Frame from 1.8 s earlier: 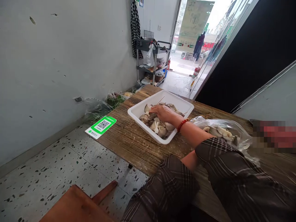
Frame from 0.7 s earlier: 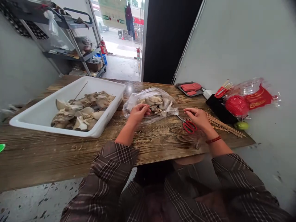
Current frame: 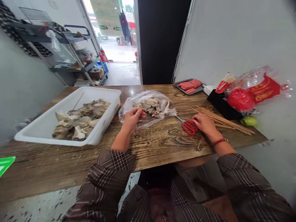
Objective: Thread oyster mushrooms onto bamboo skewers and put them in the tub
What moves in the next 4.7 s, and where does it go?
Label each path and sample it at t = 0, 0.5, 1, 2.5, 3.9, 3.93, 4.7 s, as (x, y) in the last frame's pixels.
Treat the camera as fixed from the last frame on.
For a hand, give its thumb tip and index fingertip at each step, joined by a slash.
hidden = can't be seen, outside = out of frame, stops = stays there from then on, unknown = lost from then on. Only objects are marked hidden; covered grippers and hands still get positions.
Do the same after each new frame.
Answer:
bamboo skewer: (206, 117) (200, 115) (175, 116) (169, 116) (170, 121) (170, 122) (168, 128)
left hand: (144, 109)/(144, 110) (138, 107)/(139, 109) (139, 108)/(140, 109) (142, 111)/(143, 109) (148, 115)/(148, 115) (149, 116)/(148, 115) (148, 110)/(146, 111)
right hand: (193, 120)/(192, 121) (194, 116)/(193, 117) (167, 110)/(163, 109) (159, 110)/(157, 115) (159, 109)/(156, 113) (159, 110)/(155, 113) (154, 117)/(150, 118)

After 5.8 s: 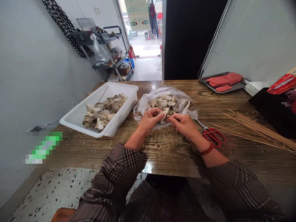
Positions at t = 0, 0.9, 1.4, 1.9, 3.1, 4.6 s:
bamboo skewer: (183, 134) (183, 134) (185, 130) (184, 130) (179, 133) (178, 131)
small pale oyster mushroom piece: hidden hidden hidden (153, 108) (159, 107) (164, 110)
left hand: (167, 114)/(164, 116) (168, 116)/(166, 118) (153, 106)/(154, 105) (152, 109)/(156, 107) (160, 110)/(156, 109) (163, 112)/(164, 114)
right hand: (169, 118)/(167, 123) (168, 118)/(167, 122) (173, 113)/(172, 117) (172, 113)/(172, 117) (166, 120)/(165, 123) (166, 117)/(167, 122)

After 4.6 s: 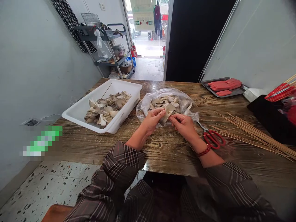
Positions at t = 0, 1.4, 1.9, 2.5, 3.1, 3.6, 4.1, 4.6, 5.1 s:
bamboo skewer: (180, 131) (183, 127) (187, 124) (179, 128) stops
oyster mushroom piece with white stem: (165, 119) (169, 113) (174, 111) (164, 117) stops
small pale oyster mushroom piece: (168, 110) (169, 110) (175, 107) (168, 109) stops
grey oyster mushroom piece: hidden hidden (162, 109) (156, 104) (156, 101) (157, 101) (157, 101) (157, 101) (160, 102)
left hand: (167, 111)/(168, 113) (165, 109)/(164, 106) (164, 113)/(165, 106) (159, 106)/(154, 102) (154, 103)/(151, 103) (156, 104)/(152, 104) (156, 103)/(152, 104) (157, 104)/(153, 105) (161, 106)/(158, 107)
right hand: (169, 117)/(169, 122) (176, 114)/(172, 114) (181, 110)/(178, 111) (172, 119)/(168, 119) stops

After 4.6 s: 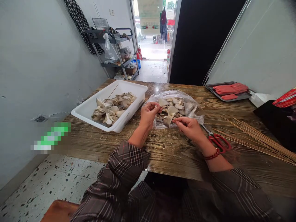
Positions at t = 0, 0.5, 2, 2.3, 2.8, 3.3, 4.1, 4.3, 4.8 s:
bamboo skewer: (181, 129) (181, 129) (189, 120) (189, 120) (186, 119) (181, 120) (176, 123) stops
oyster mushroom piece with white stem: (167, 120) (168, 120) (179, 112) (179, 112) (176, 111) (172, 114) (167, 120) stops
small pale oyster mushroom piece: (172, 112) (172, 111) (179, 107) (180, 107) (178, 106) (174, 110) (171, 112) stops
grey oyster mushroom piece: (163, 102) (166, 103) (176, 108) (177, 108) (175, 106) (170, 109) stops
left hand: (163, 106)/(159, 106) (166, 108)/(163, 108) (162, 105)/(162, 103) (160, 111)/(163, 108) (156, 108)/(160, 108) (158, 105)/(155, 104) (157, 105)/(154, 103) (162, 107)/(157, 105) (161, 106)/(158, 106)
right hand: (176, 122)/(172, 123) (176, 121)/(172, 122) (186, 113)/(182, 112) (187, 113)/(183, 112) (185, 114)/(180, 113) (181, 117)/(177, 116) (176, 122)/(172, 122) stops

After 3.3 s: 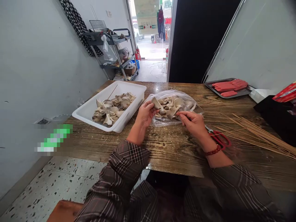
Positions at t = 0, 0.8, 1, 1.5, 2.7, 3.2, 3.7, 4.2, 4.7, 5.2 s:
bamboo skewer: (180, 118) (176, 121) (176, 121) (177, 121) (176, 121) stops
oyster mushroom piece with white stem: (171, 113) (166, 118) stops
grey-capped oyster mushroom piece: (156, 104) (157, 105) (157, 105) (158, 108) (156, 107) (157, 108) (159, 109) (163, 110) stops
left hand: (156, 104)/(154, 103) (156, 104)/(153, 102) (160, 106)/(156, 104) (160, 105)/(157, 105) (156, 104)/(155, 103) (157, 104)/(156, 104) (160, 104)/(157, 105) (164, 107)/(162, 108) stops
right hand: (180, 115)/(176, 115) (175, 120)/(172, 120) stops

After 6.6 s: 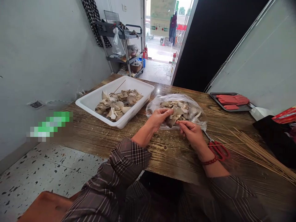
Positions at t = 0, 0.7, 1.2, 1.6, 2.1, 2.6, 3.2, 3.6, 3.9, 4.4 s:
bamboo skewer: (178, 123) (186, 123) (190, 120) (187, 120) (186, 119) (180, 123) stops
oyster mushroom piece with white stem: (171, 121) (181, 116) (184, 118) (181, 118) (180, 118) (174, 122) stops
small pale oyster mushroom piece: (176, 115) (183, 112) (185, 112) (183, 113) (181, 113) (177, 115) stops
grey oyster mushroom piece: (175, 112) (180, 109) (182, 111) (180, 111) (179, 111) (176, 113) stops
grey-capped oyster mushroom piece: (173, 112) (177, 109) (180, 111) (178, 112) (177, 111) (173, 113) stops
small grey oyster mushroom piece: hidden hidden hidden (169, 111) (165, 107) (168, 106) (170, 107) (172, 104) (168, 102) (171, 104)
left hand: (174, 110)/(173, 113) (165, 104)/(165, 106) (163, 104)/(164, 106) (168, 116)/(172, 112) (165, 109)/(165, 110) (167, 105)/(164, 105) (168, 106)/(163, 107) (170, 108)/(167, 108) (167, 106)/(165, 107) (170, 108)/(166, 108)
right hand: (179, 124)/(175, 123) (187, 123)/(183, 123) (190, 119)/(186, 120) (188, 120)/(183, 120) (188, 120)/(182, 121) (181, 123)/(177, 125) stops

